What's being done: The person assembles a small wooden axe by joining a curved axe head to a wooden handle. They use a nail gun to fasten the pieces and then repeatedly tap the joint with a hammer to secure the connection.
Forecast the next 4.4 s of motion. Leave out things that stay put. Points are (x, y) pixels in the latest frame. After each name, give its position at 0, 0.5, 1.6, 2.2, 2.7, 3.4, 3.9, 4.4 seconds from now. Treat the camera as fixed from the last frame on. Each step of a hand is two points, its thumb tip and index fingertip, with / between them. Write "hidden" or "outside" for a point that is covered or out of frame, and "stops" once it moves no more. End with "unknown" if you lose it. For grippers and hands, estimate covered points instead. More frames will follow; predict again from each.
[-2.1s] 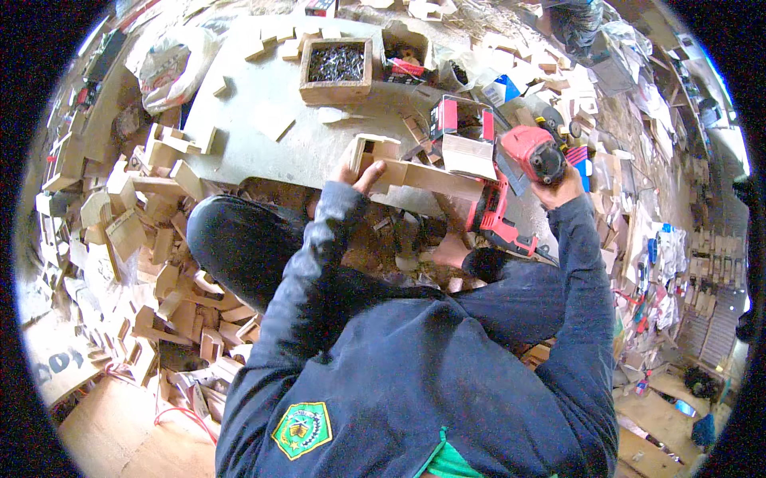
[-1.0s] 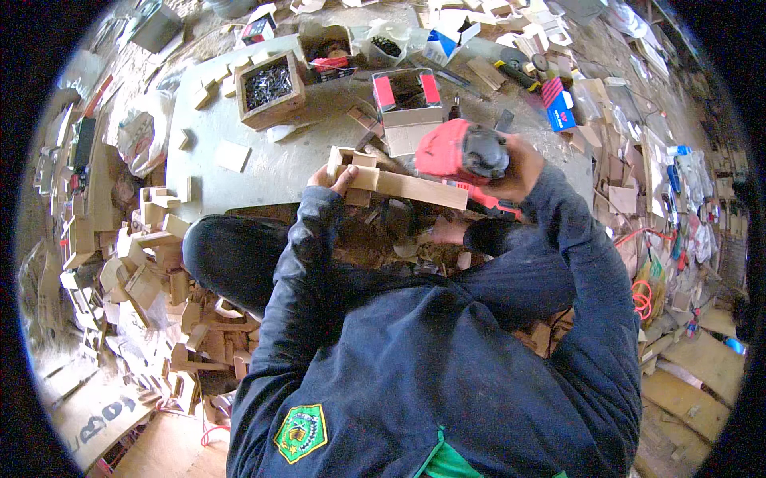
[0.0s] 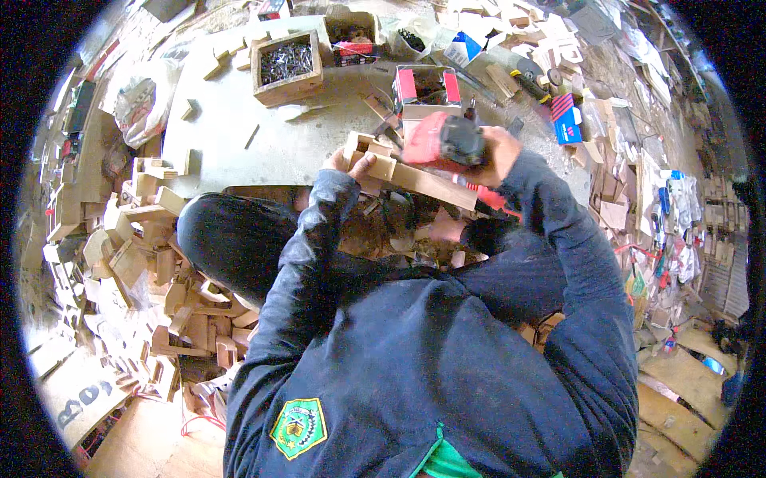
wooden assembly with curved head and long handle: (395, 171) (390, 195) (394, 232) (327, 225) (330, 231) (287, 179) (292, 144) (291, 125)
red and black nail gun: (445, 142) (521, 153) (525, 173) stops
hammer with wooden handle: (406, 152) (406, 152) (406, 152) (400, 154) (404, 222) (397, 205) (355, 203) (367, 183)
left hand: (372, 157)/(365, 150) (355, 190)/(338, 143) (364, 230)/(369, 162) (268, 201)/(270, 172) (280, 204)/(279, 175) (236, 190)/(210, 180) (243, 152)/(212, 138) (229, 134)/(207, 120)
right hand: (463, 169)/(449, 142) (527, 173)/(539, 142) (415, 242)/(406, 229) (409, 187)/(416, 164) (439, 261)/(426, 225) (417, 246)/(402, 205) (375, 254)/(364, 198) (379, 247)/(388, 185)

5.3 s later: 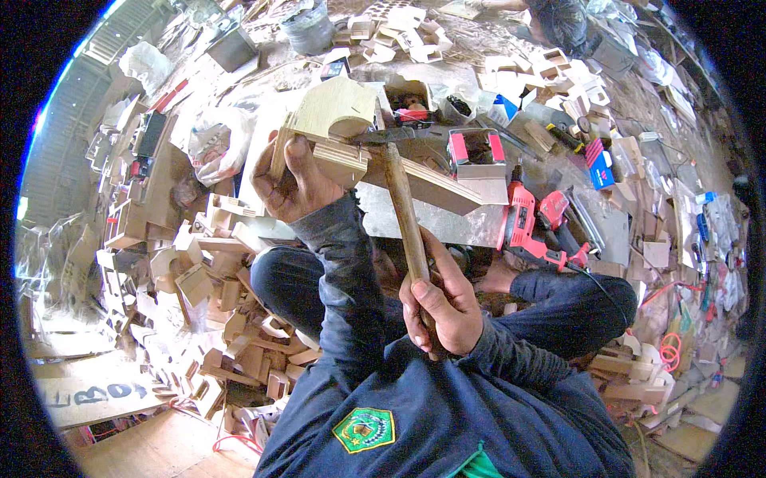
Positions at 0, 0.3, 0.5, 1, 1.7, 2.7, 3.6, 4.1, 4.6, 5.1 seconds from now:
wooden assembly with curved head and long handle: (361, 159) (356, 158) (349, 162) (350, 171) (328, 162) (355, 175) (354, 176) (353, 181) (356, 187) (354, 189)
hammer with wooden handle: (406, 217) (397, 216) (393, 214) (404, 210) (473, 204) (426, 219) (440, 226) (455, 213) (483, 208) (443, 224)
left hand: (296, 140)/(275, 144) (292, 138)/(261, 146) (275, 140)/(251, 147) (286, 136)/(273, 137) (250, 156)/(242, 162) (280, 173)/(271, 173) (272, 179)/(264, 173) (267, 189)/(265, 174) (273, 191)/(270, 177) (263, 195)/(268, 175)
right hand: (418, 281)/(418, 228) (409, 292)/(408, 234) (411, 297)/(409, 237) (435, 287)/(424, 236) (473, 283)/(484, 217) (456, 265)/(438, 240) (464, 267)/(441, 242) (476, 261)/(451, 245) (486, 262)/(461, 248) (480, 269)/(456, 257)

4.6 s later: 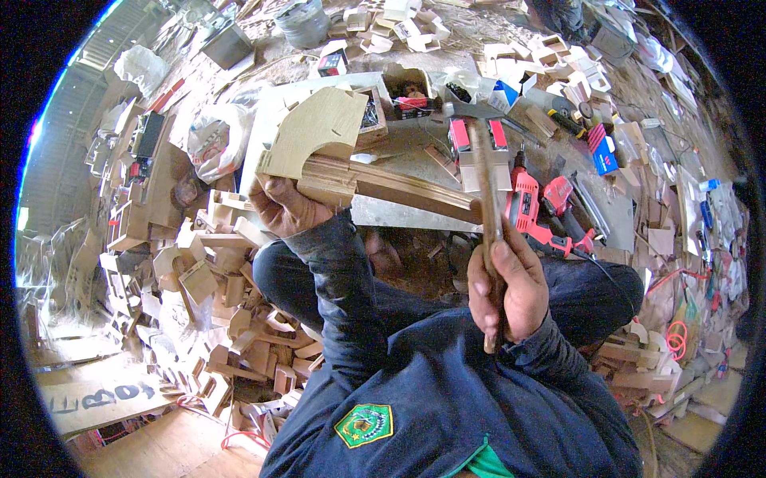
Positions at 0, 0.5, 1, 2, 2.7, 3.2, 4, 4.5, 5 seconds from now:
wooden assembly with curved head and long handle: (357, 174) (354, 177) (362, 173) (364, 175) (363, 176) (366, 181) (386, 201) (408, 246) (419, 257)
hammer with wooden handle: (487, 191) (447, 209) (467, 199) (469, 199) (474, 202) (447, 216) (473, 220) (414, 176) (394, 208)
left hand: (272, 181)/(269, 168) (262, 186)/(267, 166) (271, 181)/(269, 164) (268, 188)/(271, 160) (272, 184)/(273, 165) (277, 180)/(279, 167) (324, 147)/(322, 152) (392, 173)/(381, 172) (413, 189)/(398, 186)
right hand: (492, 247)/(466, 234) (486, 254)/(461, 243) (500, 251)/(476, 225) (498, 253)/(479, 237) (487, 265)/(461, 244) (478, 269)/(456, 250) (496, 265)/(478, 259) (429, 246)/(434, 223) (436, 254)/(437, 241)

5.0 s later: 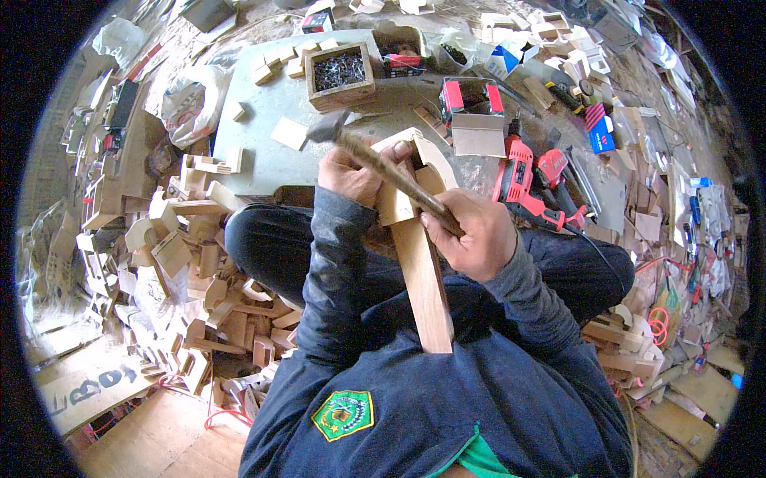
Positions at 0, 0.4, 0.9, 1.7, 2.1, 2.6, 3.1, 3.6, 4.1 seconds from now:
wooden assembly with curved head and long handle: (408, 222) (424, 216) (425, 223) (427, 225) (434, 224) (430, 232) stops
hammer with wooden handle: (383, 167) (380, 238) (401, 275) (392, 264) (405, 254) (401, 288) (405, 300) (396, 302) (389, 280)
left hand: (404, 147)/(387, 144) (429, 149)/(411, 149) (422, 152)/(407, 154) (435, 150)/(416, 148) (449, 159)/(424, 156) (434, 156)/(419, 153) (426, 155)/(413, 151) (418, 156)/(409, 153) (435, 154)/(417, 149)
right hand: (429, 220)/(430, 205) (462, 229)/(454, 207) (460, 229)/(451, 212) (468, 225)/(456, 207) (472, 228)/(465, 211) (465, 249)/(456, 225) (463, 243)/(452, 223) (457, 253)/(445, 228) (463, 245)/(464, 224)

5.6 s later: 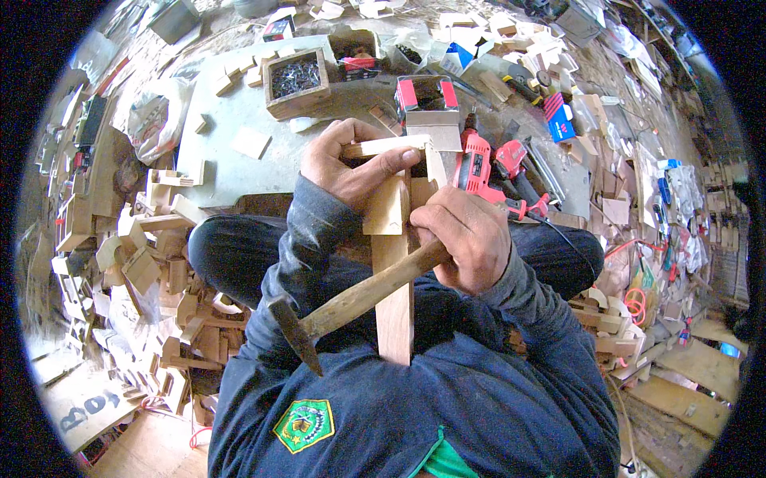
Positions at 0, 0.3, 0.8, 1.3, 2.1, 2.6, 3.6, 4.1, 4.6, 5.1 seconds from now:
wooden assembly with curved head and long handle: (389, 231) (392, 228) (380, 220) (302, 203) (342, 228) (329, 219) (308, 187) (313, 189) (314, 189) (307, 189)
hammer with wooden handle: (357, 299) (353, 284) (343, 276) (477, 201) (409, 252) (431, 223) (429, 189) (439, 190) (419, 198) (380, 229)
left hand: (415, 157)/(386, 151) (419, 156)/(388, 151) (363, 146)/(354, 144) (229, 164)/(248, 144) (280, 168)/(292, 162) (253, 172)/(269, 161) (220, 175)/(223, 164) (232, 168)/(230, 161) (229, 172)/(231, 160) (239, 161)/(241, 154)
right hand: (428, 230)/(426, 219) (431, 234)/(426, 217) (426, 248)/(413, 210) (478, 255)/(463, 223) (430, 295)/(428, 269) (447, 275)/(428, 262) (437, 242)/(413, 255) (448, 233)/(418, 250) (442, 241)/(418, 253) (424, 260)/(406, 268)

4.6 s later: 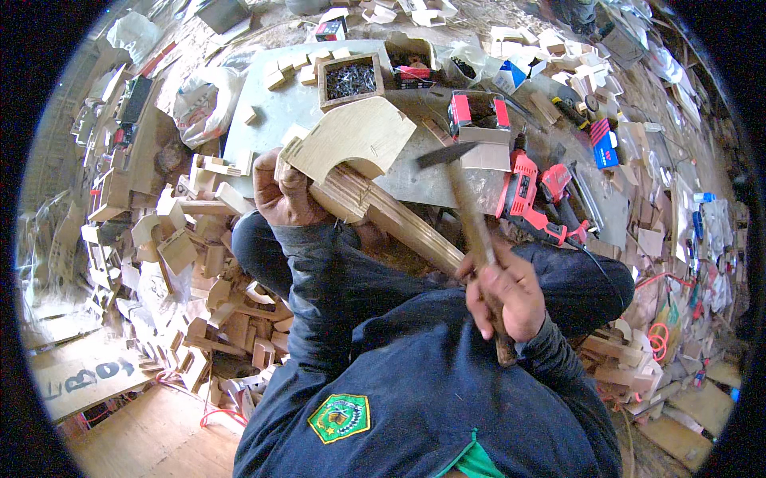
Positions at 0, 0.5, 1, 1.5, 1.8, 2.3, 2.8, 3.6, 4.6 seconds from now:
wooden assembly with curved head and long handle: (371, 197) (364, 196) (373, 197) (378, 225) (382, 235) (387, 236) (388, 237) (393, 236) (393, 255)
hammer with wooden handle: (472, 217) (431, 243) (465, 223) (493, 210) (454, 245) (473, 247) (463, 252) (485, 252) (425, 251)
left hand: (288, 171)/(289, 158) (299, 161)/(299, 153) (306, 163)/(298, 158) (328, 157)/(332, 159) (339, 167)/(341, 168) (341, 165)/(345, 165) (357, 164)/(353, 168) (346, 167)/(353, 167) (363, 190)/(403, 177)
right hand: (489, 262)/(464, 270) (470, 277)/(451, 283) (474, 270)/(450, 280) (493, 275)/(478, 265) (474, 294)/(475, 276) (481, 300)/(478, 283) (477, 295)/(483, 272) (485, 303)/(482, 283) (448, 282)/(452, 270)

